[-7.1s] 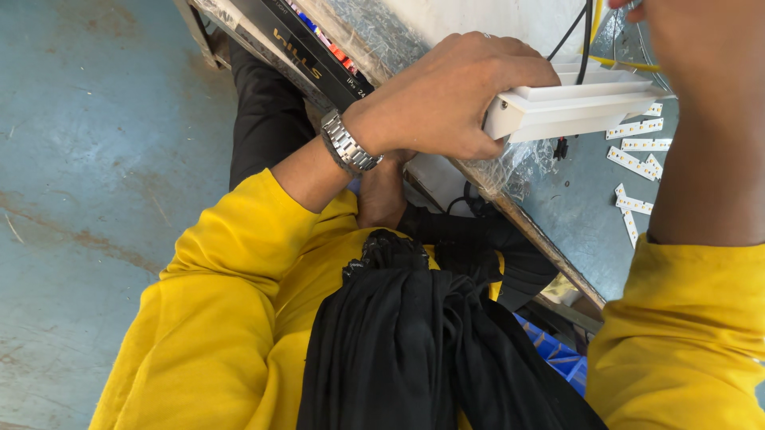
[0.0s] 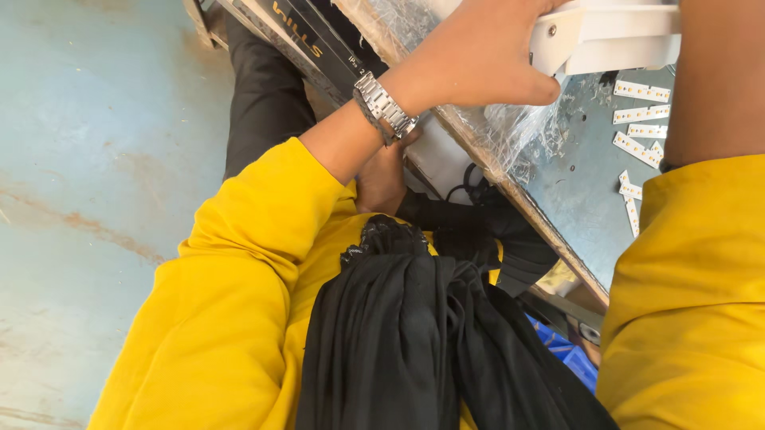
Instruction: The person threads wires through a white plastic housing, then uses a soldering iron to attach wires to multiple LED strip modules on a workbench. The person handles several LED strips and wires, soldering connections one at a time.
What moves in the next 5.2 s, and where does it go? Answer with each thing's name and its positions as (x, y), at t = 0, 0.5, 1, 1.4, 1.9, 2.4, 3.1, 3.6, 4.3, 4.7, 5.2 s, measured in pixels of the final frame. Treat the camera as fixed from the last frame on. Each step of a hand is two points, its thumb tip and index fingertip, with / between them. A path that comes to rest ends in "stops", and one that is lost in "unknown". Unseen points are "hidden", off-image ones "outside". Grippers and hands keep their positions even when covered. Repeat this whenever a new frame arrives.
white plastic housing: (607, 36) (595, 81) (605, 96) (600, 101) (582, 127) (579, 166) (587, 93) (617, 124) (645, 123) (644, 110) (622, 122)
black lead wire with red tip: hidden hidden (702, 71) (720, 160) (688, 193) (674, 237) (648, 195) (636, 207) (634, 201) (641, 206) (641, 198)
left hand: (546, 87)/(567, 13) (535, 117)/(587, 68) (583, 132)/(639, 92) (620, 132)/(656, 135) (622, 173)/(679, 166) (633, 212)/(666, 215) (580, 152)/(625, 141) (619, 191)/(688, 173) (675, 178)/(755, 172) (680, 188)/(724, 182) (631, 228)/(659, 220)

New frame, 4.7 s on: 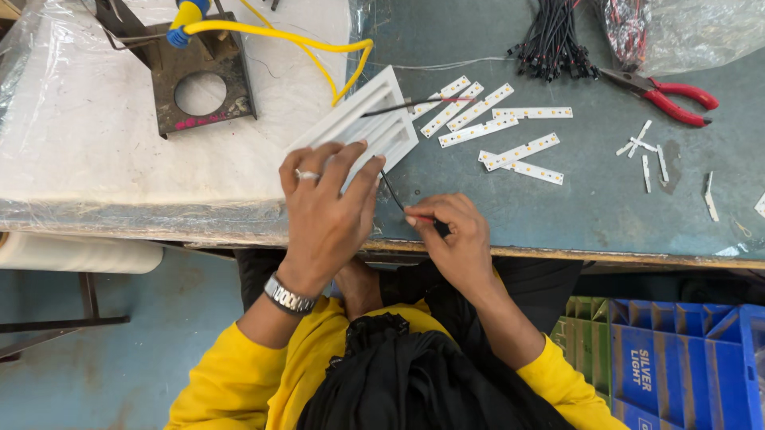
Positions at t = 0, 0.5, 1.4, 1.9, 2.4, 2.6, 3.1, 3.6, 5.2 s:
white plastic housing: (359, 134) (360, 158) stops
black lead wire with red tip: (397, 199) (394, 193) (416, 182) (426, 176) (424, 172) (419, 171) (410, 182) (410, 188) (389, 196)
white LED strip: (522, 152) (522, 152) (522, 152) (502, 146) (505, 148) (554, 119) (477, 188) (476, 201) (453, 226)
left hand: (368, 180)/(375, 155) (403, 222)/(412, 200) (451, 199)/(452, 192) (454, 188)/(457, 180) (453, 188)/(454, 179) (449, 187)/(451, 177) (443, 198)/(446, 189) (445, 206)/(444, 202) (424, 232)/(414, 231)
right hand: (412, 221)/(410, 210) (421, 221)/(420, 213) (539, 166)/(538, 150) (532, 146)/(506, 125) (532, 144)/(501, 130) (550, 133)/(544, 102) (494, 188)/(502, 164) (487, 217)/(485, 189) (461, 65)/(456, 62)

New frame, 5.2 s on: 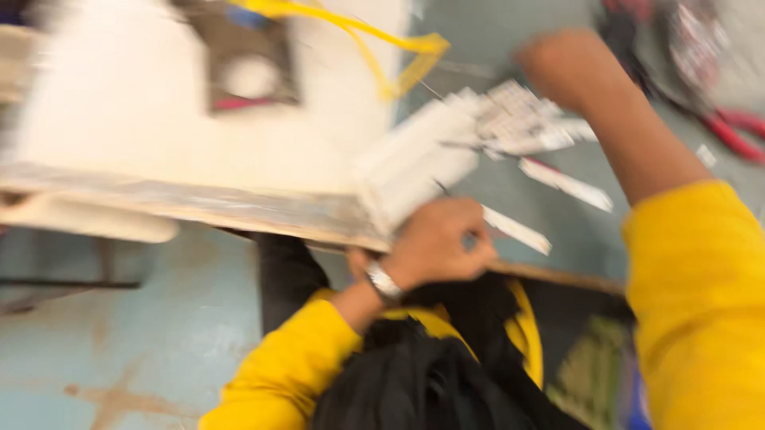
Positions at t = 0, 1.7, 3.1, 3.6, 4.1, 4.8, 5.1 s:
black lead wire with red tip: (452, 197) (455, 207) (447, 201) (446, 205) (448, 214) (432, 212) (427, 212)
thin solder wire: hidden (445, 86) (459, 61) (473, 44) (514, 180) (507, 193) (505, 198)
left hand: (486, 239)/(475, 237) (493, 248)/(480, 246) (489, 249)/(478, 245) (481, 250)/(470, 246) (484, 255)/(471, 251) (476, 256)/(465, 247) (469, 257)/(458, 250)
right hand: (534, 68)/(527, 65) (426, 82)/(431, 67) (438, 86)/(421, 53) (483, 68)/(473, 35) (540, 203)/(533, 175) (378, 210)/(344, 149) (278, 128)/(295, 22)

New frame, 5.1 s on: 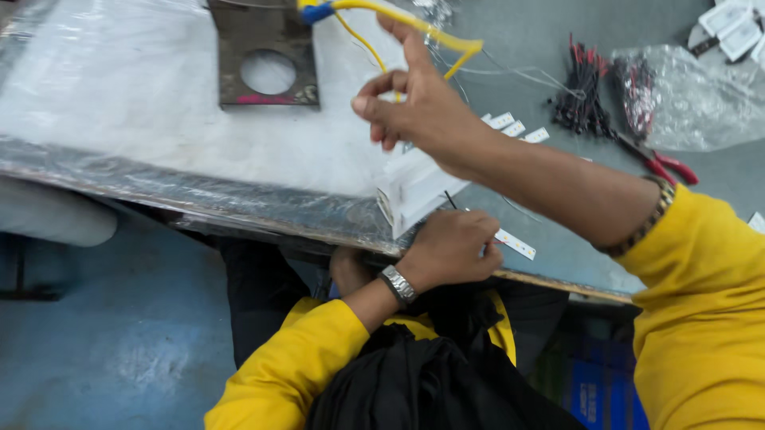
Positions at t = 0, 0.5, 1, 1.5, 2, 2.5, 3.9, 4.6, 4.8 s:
white plastic housing: (421, 189) (421, 189) (421, 189) (421, 189) (421, 189) (421, 189) (441, 146) (422, 143) (432, 140)
black lead wire with red tip: (454, 207) (453, 203) (457, 204) (460, 202) (475, 207) (474, 206) (441, 159) (418, 176) (430, 176)
yellow and blue soldering iron: (312, 7) outside (510, 52) (690, 103) (683, 159) (714, 171) (724, 223) (701, 199) (689, 204)
left hand: (492, 247)/(481, 242) (490, 249)/(480, 244) (495, 249)/(481, 243) (495, 245)/(485, 241) (502, 244)/(493, 243) (505, 245)/(496, 243) (439, 141)/(431, 137) (406, 153)/(400, 150) (422, 155)/(416, 163)
right hand: (360, 114)/(379, 25) (287, 19)/outside unknown

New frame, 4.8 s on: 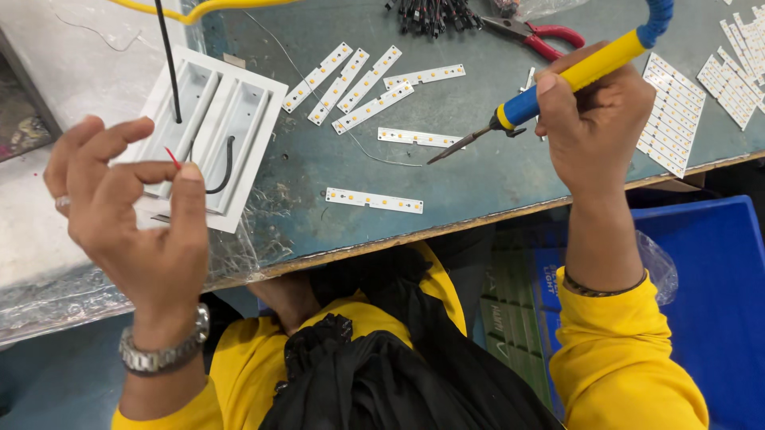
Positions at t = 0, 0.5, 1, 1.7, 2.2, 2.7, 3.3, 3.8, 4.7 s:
black lead wire with red tip: (218, 189) (271, 174) (270, 167) (263, 162) (249, 174) (280, 173) (252, 158) (293, 172) (285, 143)
white LED strip: (374, 201) (374, 201) (374, 201) (374, 201) (374, 201) (381, 209) (350, 189) (354, 179) (354, 179)
yellow and blue soldering iron: (538, 98) (532, 106) (538, 116) (548, 107) (500, 82) (501, 77) (503, 76) (512, 108) (492, 109)
left hand: (189, 169)/(185, 182) (305, 205)/(304, 203) (316, 189)/(310, 186) (315, 189)/(311, 186) (303, 212)/(295, 195) (330, 238)/(340, 226) (300, 213)/(298, 211) (336, 214)/(337, 193) (328, 193)/(323, 179)
right hand: (545, 71)/(549, 83) (543, 82)/(543, 92) (547, 95)/(548, 106) (580, 66)/(566, 87) (529, 47)/(504, 63) (536, 49)/(509, 63) (543, 61)/(516, 72) (560, 95)/(529, 103) (524, 82)/(511, 106)

